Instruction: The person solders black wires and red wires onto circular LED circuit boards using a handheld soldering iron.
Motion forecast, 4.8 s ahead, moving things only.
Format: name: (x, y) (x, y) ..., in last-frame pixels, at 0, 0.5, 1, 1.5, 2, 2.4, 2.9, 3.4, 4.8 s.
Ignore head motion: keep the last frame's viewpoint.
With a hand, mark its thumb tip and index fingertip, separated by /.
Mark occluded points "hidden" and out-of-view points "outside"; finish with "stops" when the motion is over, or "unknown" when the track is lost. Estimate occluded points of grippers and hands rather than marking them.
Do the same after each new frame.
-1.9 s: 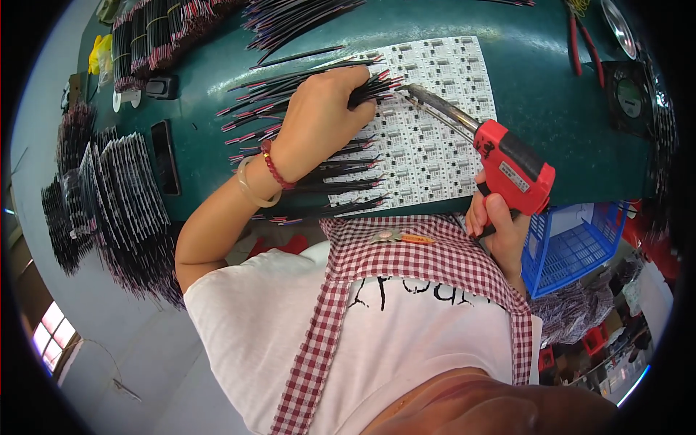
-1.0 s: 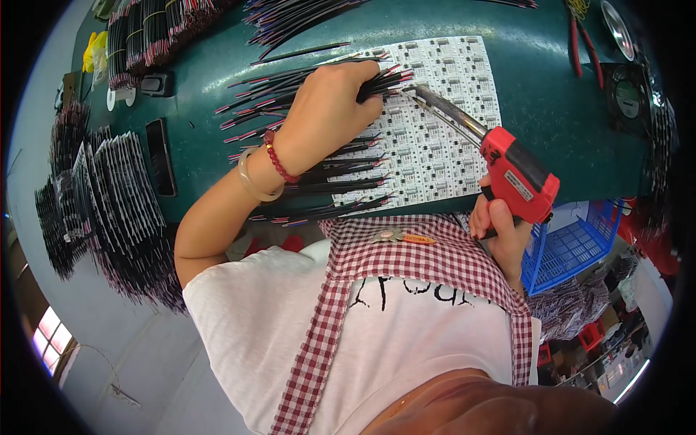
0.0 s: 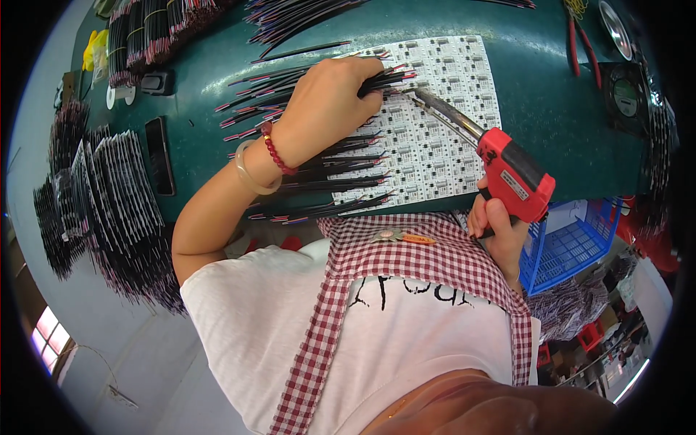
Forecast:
red soldering gun: (498, 158) (495, 161) (497, 165) (494, 164) (498, 166) (510, 170) (524, 164) (499, 167) (495, 183)
bunch of black and red wires: (363, 85) (364, 87) (364, 87) (364, 87) (365, 86) (365, 89) (355, 131) (367, 116) (374, 117)
left hand: (376, 93)/(367, 79) (378, 94)/(369, 79) (377, 96)/(376, 82) (378, 95)/(379, 81) (379, 94)/(381, 78) (378, 96)/(370, 83) (375, 131)/(365, 124) (383, 115)/(375, 108) (389, 117)/(381, 113)
right hand: (489, 199)/(480, 179) (485, 203)/(479, 182) (488, 204)/(480, 182) (485, 203)/(478, 181) (486, 206)/(479, 184) (502, 207)/(489, 179) (521, 204)/(502, 176) (494, 206)/(481, 183) (485, 218)/(478, 199)

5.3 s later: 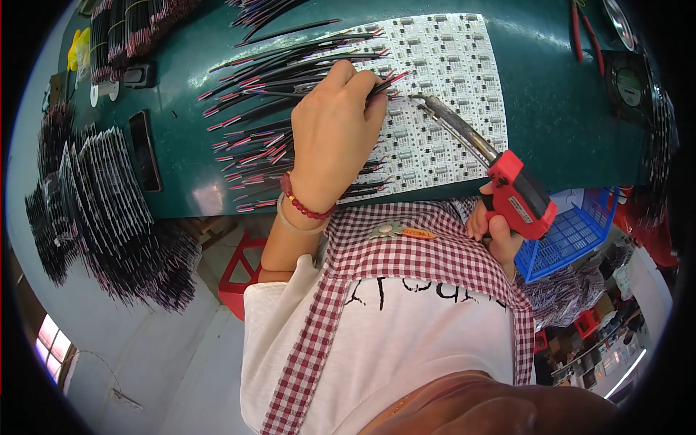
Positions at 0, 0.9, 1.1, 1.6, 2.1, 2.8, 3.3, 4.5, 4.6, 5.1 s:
red soldering gun: (507, 177) (498, 180) (501, 182) (518, 185) (512, 189) (501, 187) (497, 190) (505, 197) (506, 197) (500, 198)
bunch of black and red wires: (364, 97) hidden hidden (352, 86) (367, 119) (372, 118) (375, 119) hidden hidden (381, 118)
right hand: (498, 219)/(486, 183) (483, 219)/(477, 193) (489, 221)/(479, 188) (508, 225)/(493, 183) (501, 227)/(490, 189) (487, 226)/(480, 191) (483, 228)/(478, 200) (487, 234)/(481, 199) (488, 234)/(481, 198) (487, 235)/(478, 206)

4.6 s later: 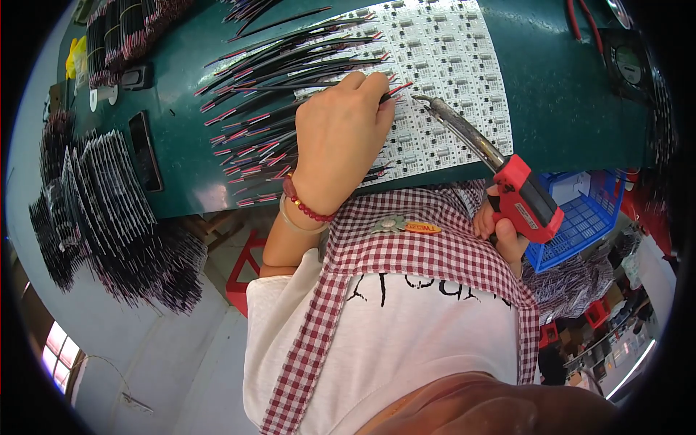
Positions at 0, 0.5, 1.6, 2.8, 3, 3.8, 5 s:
red soldering gun: (513, 182) (507, 182) (517, 187) (505, 187) (508, 189) (511, 193) (511, 198)
bunch of black and red wires: hidden (377, 103) (378, 103) (375, 119) (378, 121) (382, 119) (384, 115)
right hand: (496, 221)/(487, 184) (495, 222)/(484, 192) (504, 229)/(492, 185) (494, 226)/(485, 190) (496, 229)/(486, 193) (495, 231)/(487, 197) (498, 238)/(489, 198)

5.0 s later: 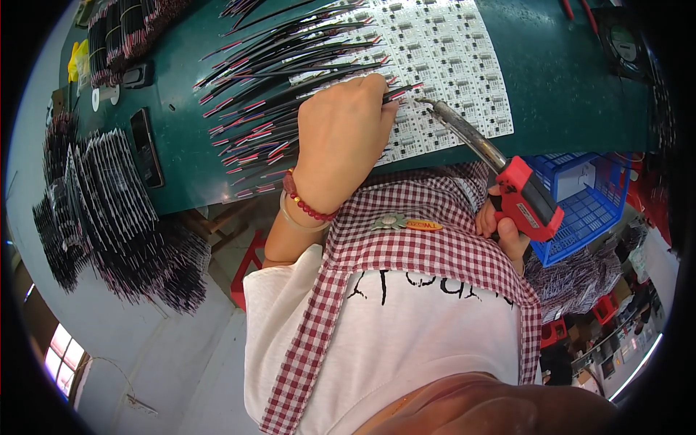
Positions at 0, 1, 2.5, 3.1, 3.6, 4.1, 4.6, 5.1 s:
red soldering gun: (514, 182) (528, 192) (520, 195) (517, 198) (509, 200) (517, 205) (508, 201) (526, 208)
bunch of black and red wires: (381, 99) (381, 103) (370, 129) stops
left hand: (392, 104)/(376, 100) (391, 108)/(374, 106) (397, 128)/(383, 128) (395, 128)/(386, 127) (399, 130)/(388, 127) (398, 130)/(387, 126) (399, 130)/(391, 124) (393, 134)/(387, 123)
right hand: (504, 222)/(493, 183) (518, 230)/(506, 185) (509, 235)/(497, 194) (500, 236)/(491, 196) (494, 238)/(485, 213) (505, 243)/(494, 202) (492, 240)/(484, 211) (516, 245)/(503, 202)

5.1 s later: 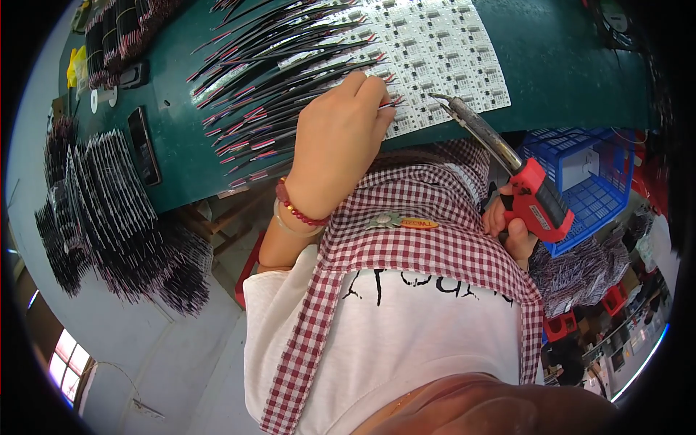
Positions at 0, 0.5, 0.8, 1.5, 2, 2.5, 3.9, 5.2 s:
red soldering gun: (527, 185) (532, 187) (516, 186) (513, 184) (523, 192) (513, 195) (521, 198) (552, 170)
bunch of black and red wires: (363, 110) (373, 130) (372, 124) (370, 123) (369, 124) (371, 123) (369, 123) hidden
left hand: (386, 113)/(378, 103) (393, 130)/(390, 116) (397, 123)/(384, 121) (397, 116)/(378, 124) (399, 115)/(376, 130) (403, 117)/(380, 120) (401, 116)/(379, 120) (326, 93)/(316, 75)
right hand: (519, 223)/(503, 181) (522, 227)/(506, 183) (507, 226)/(495, 187) (503, 224)/(492, 199) (512, 233)/(497, 194) (505, 236)/(493, 202) (513, 238)/(499, 195) (546, 209)/(521, 168)

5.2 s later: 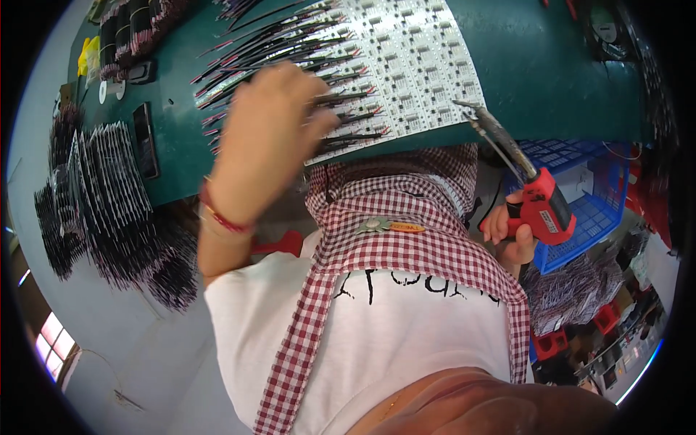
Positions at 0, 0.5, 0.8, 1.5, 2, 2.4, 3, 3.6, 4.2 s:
red soldering gun: (537, 194) (580, 187) (599, 171) (604, 179) (591, 150) (604, 150) (547, 73) (486, 15) (473, 21)
bunch of black and red wires: hidden outside outside outside outside outside (289, 3) outside outside
left hand: (327, 116)/(319, 99) outside outside outside outside outside (304, 19)/(297, 19) outside/(301, 1) (316, 0)/outside
right hand: (529, 231)/(508, 191) (564, 226)/(551, 182) (586, 206)/(572, 159) (587, 213)/(573, 167) (576, 192)/(563, 154) (592, 201)/(568, 162) (574, 125)/(519, 99) (503, 66)/(466, 57) (477, 77)/(466, 84)

